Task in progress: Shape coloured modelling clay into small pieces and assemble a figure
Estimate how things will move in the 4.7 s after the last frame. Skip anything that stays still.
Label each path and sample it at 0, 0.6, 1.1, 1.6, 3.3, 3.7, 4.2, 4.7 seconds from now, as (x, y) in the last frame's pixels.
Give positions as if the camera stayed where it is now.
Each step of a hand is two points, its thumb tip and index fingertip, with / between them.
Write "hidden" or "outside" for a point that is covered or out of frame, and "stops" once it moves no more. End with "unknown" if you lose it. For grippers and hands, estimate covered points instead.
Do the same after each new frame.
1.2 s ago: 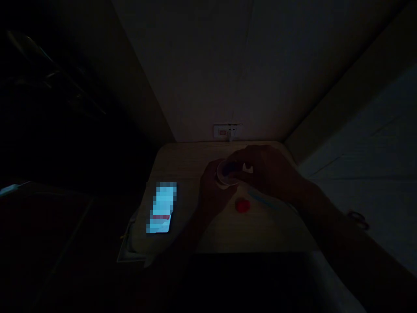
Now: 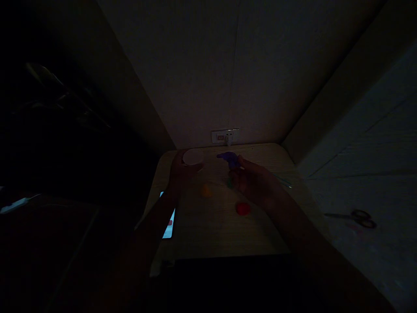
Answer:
paper cup: (194, 159) (177, 155) (181, 156) stops
purple modelling clay: (229, 159) (249, 183) (237, 217) (234, 218) hidden hidden hidden (237, 213)
left hand: (203, 164)/(192, 153) (186, 157)/(175, 149) (233, 199)/(234, 186) (230, 201)/(227, 197) unknown
right hand: (235, 158)/(235, 160) (254, 183)/(251, 177) (236, 216)/(234, 205) (255, 223)/(250, 217) (235, 232)/(230, 211) (289, 200)/(281, 213) (283, 191)/(271, 221) (243, 212)/(236, 204)

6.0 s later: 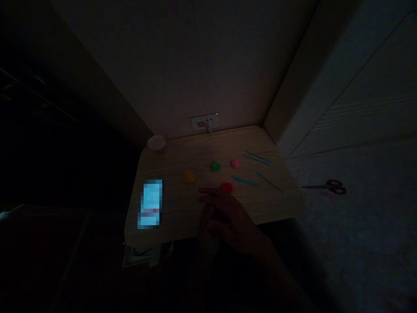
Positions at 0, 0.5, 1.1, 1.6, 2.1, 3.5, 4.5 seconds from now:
purple modelling clay: hidden hidden hidden (231, 201) hidden (208, 205) (211, 203)
left hand: (213, 204)/(219, 207) (213, 201)/(228, 193) (215, 196)/(230, 195) (209, 197)/(219, 190) (227, 204)/(231, 203) unknown
right hand: (207, 223)/(200, 198) (236, 187)/(230, 195) (266, 178)/(254, 205) (229, 194)/(230, 177) (258, 183)/(231, 171) (207, 212)/(207, 198) (218, 197)/(220, 197)

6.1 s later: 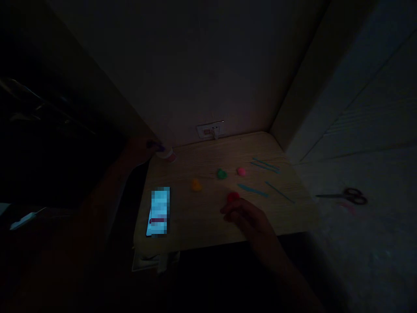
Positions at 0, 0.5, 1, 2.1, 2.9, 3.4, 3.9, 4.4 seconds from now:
purple modelling clay: (157, 146) (156, 144) (155, 141) (237, 203) (231, 200) (233, 202) (225, 209) (221, 209)
right hand: (229, 211)/(226, 217) (238, 208)/(234, 218) (242, 205)/(240, 216) (239, 199)/(235, 194) (233, 207)/(232, 197) (235, 204)/(237, 204) (239, 208)/(228, 207) (241, 197)/(234, 195)

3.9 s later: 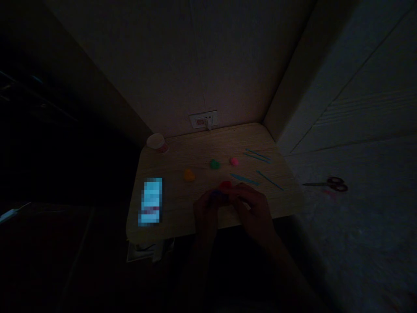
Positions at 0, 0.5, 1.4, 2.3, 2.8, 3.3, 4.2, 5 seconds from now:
purple modelling clay: (216, 197) (213, 196) (222, 207) (229, 210) (233, 211) hidden hidden hidden
left hand: (222, 193)/(223, 192) (205, 188)/(217, 192) (223, 208)/(226, 196) unknown
right hand: (230, 195)/(219, 194) (232, 184)/(225, 183) (223, 191)/(212, 187) (174, 210)/(211, 178) (252, 212)/(246, 159) (249, 197)/(227, 183) (206, 200)/(203, 189) (251, 154)/(252, 176)

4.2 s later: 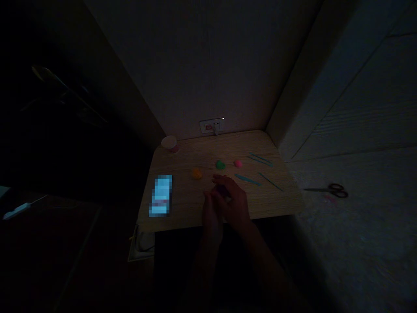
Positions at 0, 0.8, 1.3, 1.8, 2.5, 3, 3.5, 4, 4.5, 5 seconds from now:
purple modelling clay: hidden hidden (236, 167) (244, 165) (242, 170) (236, 164) (236, 164) (236, 165) (224, 176) (194, 182)
red modelling clay: (229, 185) (229, 185) (229, 184) (215, 184) (204, 186) (208, 185) (203, 188) (208, 186) (213, 184) (213, 184)
left hand: (209, 189)/(225, 187) (222, 181)/(224, 184) (232, 185)/(233, 174) (222, 182)/(216, 182) (202, 180)/(205, 188) (212, 180)/(215, 182) (194, 174)/(202, 195) (222, 187)/(224, 185) (227, 186)/(220, 170) (200, 176)/(199, 174)
right hand: (212, 192)/(209, 182) (252, 154)/(253, 175) (233, 164)/(235, 162) (237, 162)/(238, 165) (242, 162)/(241, 168) (238, 164)/(238, 160) (248, 159)/(251, 175) (241, 163)/(238, 161) (226, 176)/(225, 173) (231, 181)/(225, 174)

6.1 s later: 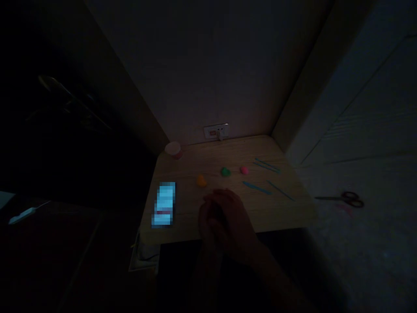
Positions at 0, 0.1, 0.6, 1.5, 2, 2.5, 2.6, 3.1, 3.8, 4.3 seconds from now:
purple modelling clay: hidden hidden (235, 201) (241, 182) (231, 191) (224, 197) (221, 194) (221, 195) (225, 193) (163, 147)
left hand: (211, 196)/(223, 198) (210, 195)/(227, 197) (207, 200)/(227, 194) (213, 203)/(218, 192) (236, 197)/(231, 181) (225, 193)/(218, 194) (222, 190)/(216, 189) (216, 191)/(224, 185) (226, 192)/(226, 180) (166, 148)/(166, 147)
right hand: (211, 219)/(205, 197) (212, 218)/(208, 195) (233, 201)/(226, 197) (252, 169)/(245, 177) (235, 189)/(240, 188) (228, 190)/(230, 193) (226, 194)/(228, 192) (223, 198)/(226, 194) (230, 191)/(227, 189) (240, 190)/(235, 185)

